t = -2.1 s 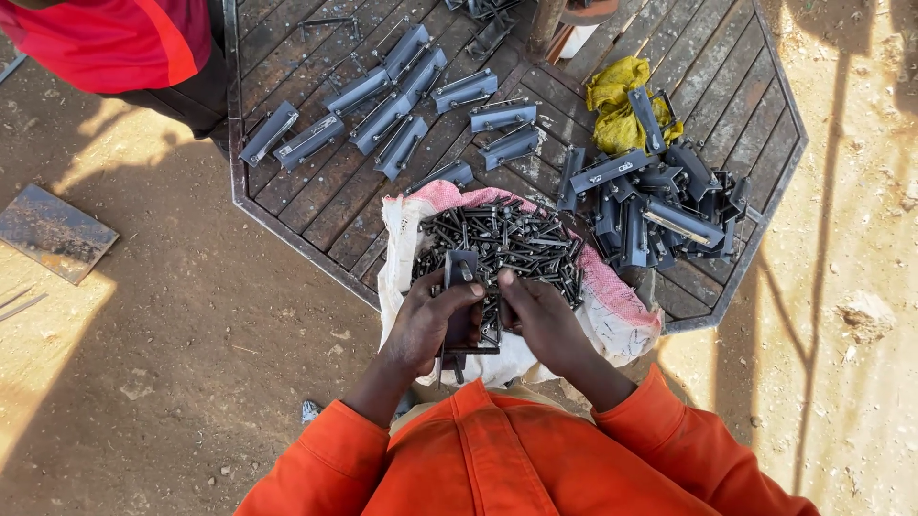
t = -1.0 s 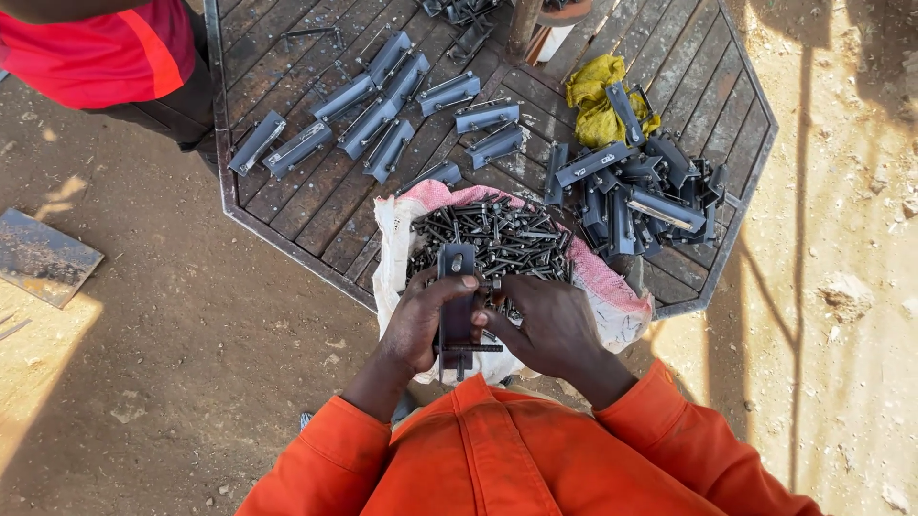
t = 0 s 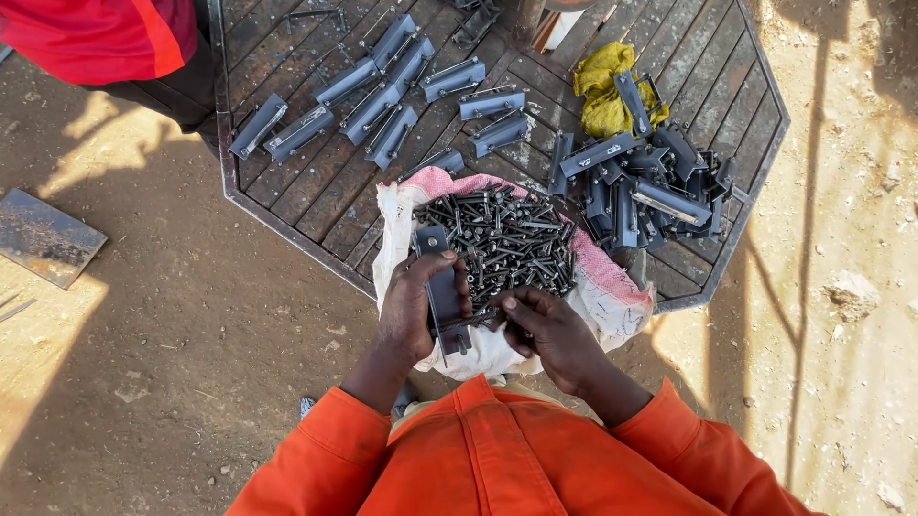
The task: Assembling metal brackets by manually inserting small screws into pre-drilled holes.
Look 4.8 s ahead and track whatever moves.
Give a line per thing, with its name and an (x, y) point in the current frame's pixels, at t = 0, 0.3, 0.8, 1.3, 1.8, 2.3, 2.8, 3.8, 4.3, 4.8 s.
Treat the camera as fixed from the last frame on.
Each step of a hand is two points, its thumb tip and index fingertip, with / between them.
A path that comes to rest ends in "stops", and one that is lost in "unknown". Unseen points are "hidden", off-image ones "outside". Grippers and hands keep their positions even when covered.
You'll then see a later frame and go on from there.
grey metal angle bracket with bolts: (442, 290) (445, 289) (446, 289) (446, 289) (454, 286) (452, 283) (451, 288) (453, 288) (458, 286) (464, 279)
left hand: (456, 257)/(464, 264) (457, 255)/(466, 262) (460, 252)/(463, 262) (463, 254)/(464, 263) (475, 252)/(472, 261) (467, 251)/(473, 258) (462, 252)/(472, 261) (464, 254)/(472, 261) (474, 250)/(476, 258) (489, 259)/(485, 260)
right hand: (505, 302)/(491, 300) (505, 316)/(484, 299) (501, 314)/(494, 295) (500, 310)/(494, 311) (505, 292)/(502, 325) (511, 289)/(502, 313) (506, 309)/(500, 309) (512, 303)/(495, 313) (516, 294)/(498, 326) (511, 292)/(514, 331)

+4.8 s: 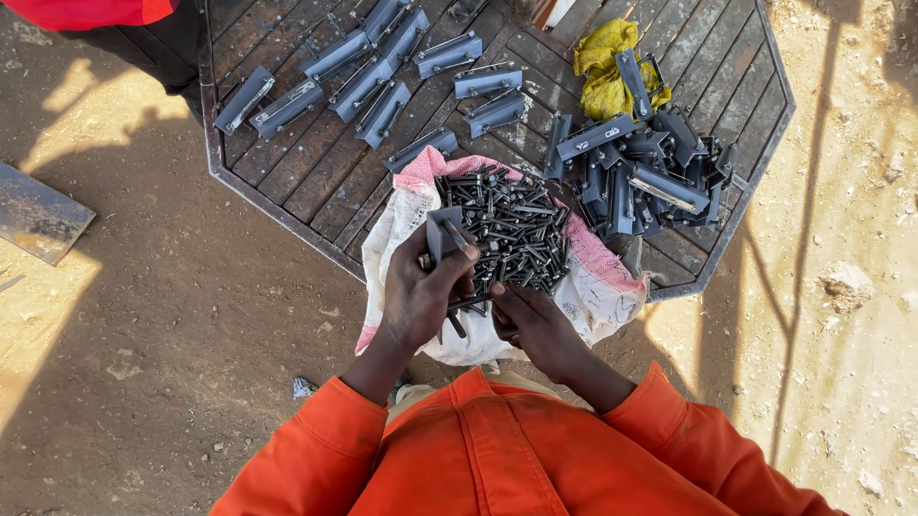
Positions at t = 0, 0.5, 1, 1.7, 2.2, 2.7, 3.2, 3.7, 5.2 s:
left hand: (474, 248)/(471, 248) (469, 242)/(470, 241) (454, 234)/(457, 239) (462, 230)/(461, 237) (449, 229)/(455, 239) (469, 243)/(467, 249) (457, 239)/(461, 248) (456, 244)/(465, 254) (463, 242)/(470, 247)
right hand: (498, 281)/(500, 321) (494, 286)/(492, 314) (502, 289)/(479, 286) (494, 290)/(476, 285) (496, 291)/(480, 299) (501, 278)/(492, 324) (501, 295)/(484, 291) (498, 313)/(494, 298) (507, 280)/(511, 336)

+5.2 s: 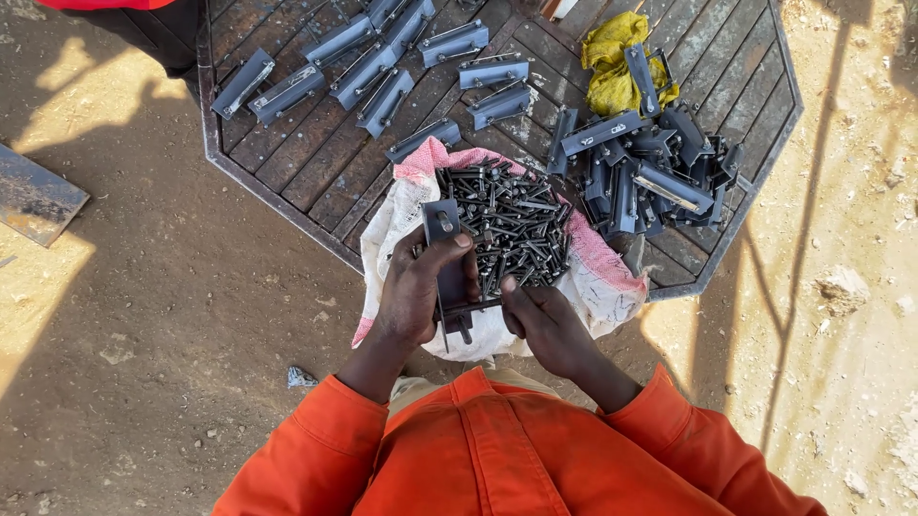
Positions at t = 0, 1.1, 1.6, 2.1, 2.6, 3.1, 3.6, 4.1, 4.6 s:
grey metal angle bracket with bolts: (450, 268) (448, 281) (433, 276) (438, 285) (424, 267) (456, 280) (465, 278) (465, 267) (463, 261)
left hand: (468, 237)/(474, 243) (461, 247)/(474, 253) (444, 245)/(459, 247) (452, 255)/(464, 258) (457, 267)/(432, 252) (468, 292)/(442, 238) (482, 288)/(447, 237) (478, 277)/(444, 226) (476, 272)/(441, 221)
right hand: (511, 277)/(513, 334) (511, 293)/(499, 328) (487, 342)/(504, 299) (486, 336)/(486, 312) (519, 294)/(504, 276) (485, 287)/(477, 261) (488, 284)/(474, 250) (495, 274)/(478, 244) (498, 248)/(487, 267)

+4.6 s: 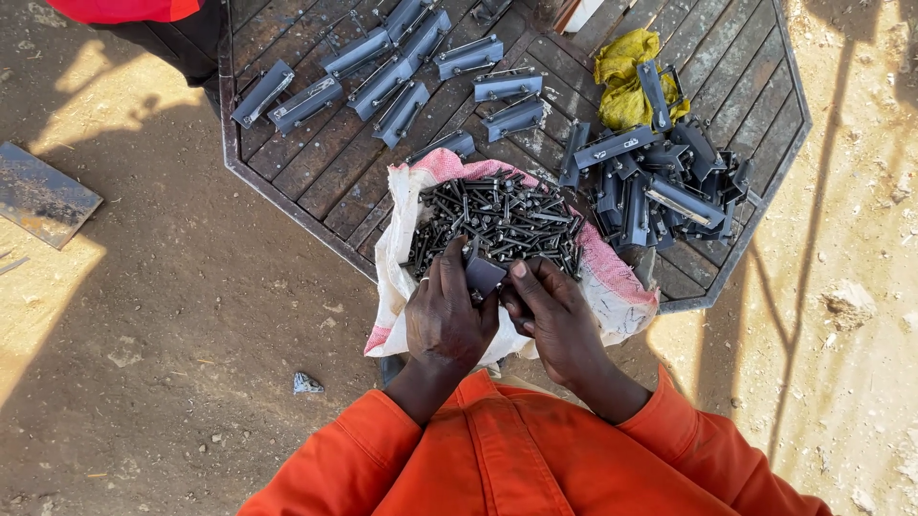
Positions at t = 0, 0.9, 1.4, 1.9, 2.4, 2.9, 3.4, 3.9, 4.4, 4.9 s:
grey metal angle bracket with bolts: (483, 275) (486, 267) (492, 273) (492, 280) (488, 294) (479, 302) (477, 304) (480, 301) (418, 283) (415, 284)
left hand: (495, 286)/(462, 236) (501, 281)/(473, 226) (508, 285)/(482, 229) (509, 285)/(479, 238) (504, 300)/(480, 249) (504, 301)/(477, 256) (498, 299)/(473, 257) (499, 301)/(480, 257) (432, 250)/(425, 255) (427, 256)/(422, 259)
right hand: (518, 264)/(507, 282) (521, 276)/(512, 260) (505, 315)/(512, 313) (533, 264)/(525, 309) (520, 276)/(527, 320) (519, 275)/(503, 330) (508, 283)/(498, 313) (513, 281)/(504, 326) (520, 330)/(515, 302) (505, 309)/(498, 320)

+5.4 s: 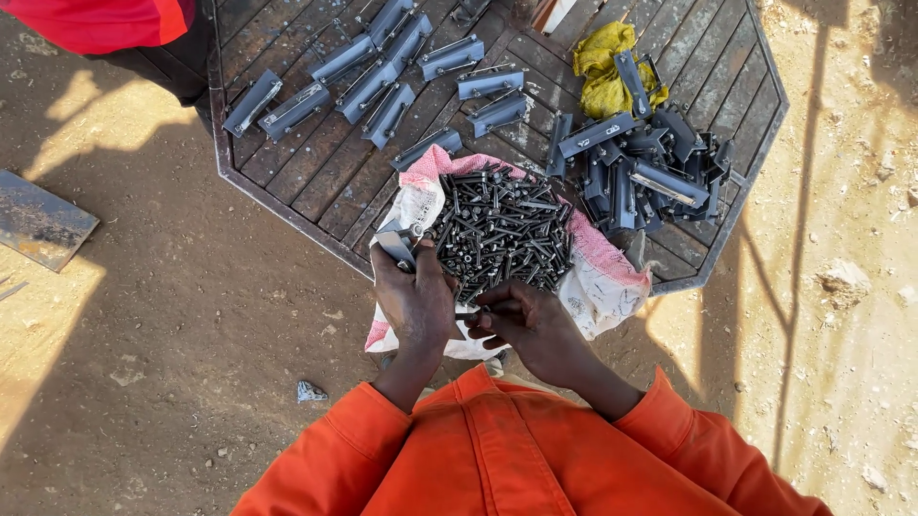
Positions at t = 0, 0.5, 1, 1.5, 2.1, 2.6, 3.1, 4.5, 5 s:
grey metal angle bracket with bolts: (403, 261) (407, 259) (415, 259) (408, 249) (419, 256) (424, 257) (447, 259) (482, 221) (457, 224)
left hand: (422, 241)/(416, 246) (423, 247)/(412, 247) (428, 245)/(402, 238) (427, 238)/(411, 247) (441, 242)/(422, 251) (443, 250)/(429, 261) (464, 252)/(451, 255) (502, 210)/(488, 208) (475, 213)/(461, 212)
right hand: (482, 318)/(476, 301) (480, 320)/(468, 308) (482, 311)/(473, 303) (476, 314)/(470, 313) (477, 310)/(484, 305) (483, 321)/(491, 324) (506, 298)/(508, 343) (548, 276)/(555, 273) (503, 258)/(508, 292)

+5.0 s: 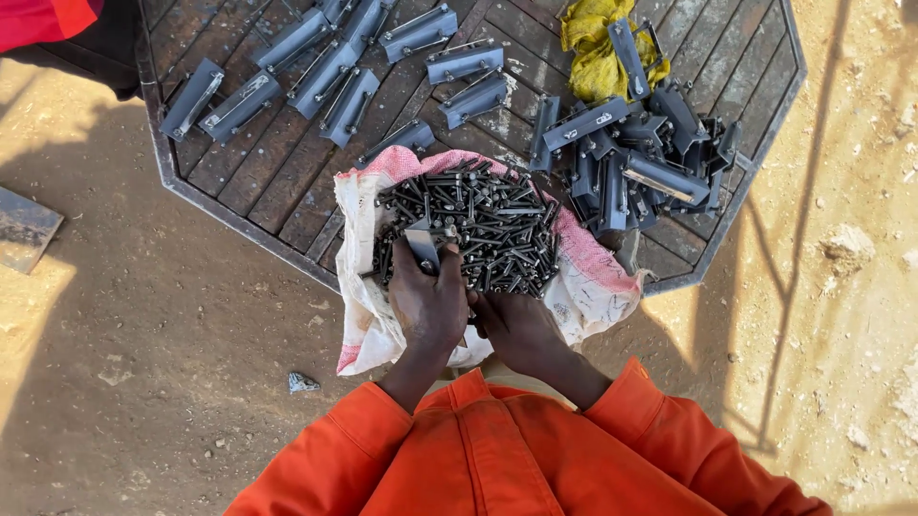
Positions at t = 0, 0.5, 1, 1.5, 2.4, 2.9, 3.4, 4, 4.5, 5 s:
grey metal angle bracket with bolts: (423, 251) (531, 237) (675, 82) (648, 91) (667, 80) stops
grey metal bracket with white writing: (585, 123) (585, 123) (585, 123) (585, 123) (585, 123) (576, 119) (584, 116) (587, 112) (598, 88) (599, 84)
grey metal angle bracket: (544, 133) (544, 133) (544, 133) (565, 105) (543, 105) (537, 112) (531, 121) (530, 124) (541, 111) (539, 120)
left hand: (440, 245)/(426, 241) (513, 192)/(506, 209) (547, 135)/(539, 131) (567, 122)/(559, 124) (542, 136)/(538, 134) (521, 124)/(514, 120) (514, 130)/(508, 127) (527, 137)/(520, 135) (566, 122)/(527, 105) (568, 126)/(509, 116)
right hand: (473, 295)/(481, 328) (511, 281)/(538, 233) (654, 103)/(689, 76) (642, 86)/(645, 88) (610, 96)/(615, 78) (582, 129)/(577, 102) (591, 127)/(589, 103) (594, 120)/(592, 99) (606, 98)/(607, 75) (606, 95)/(610, 71)

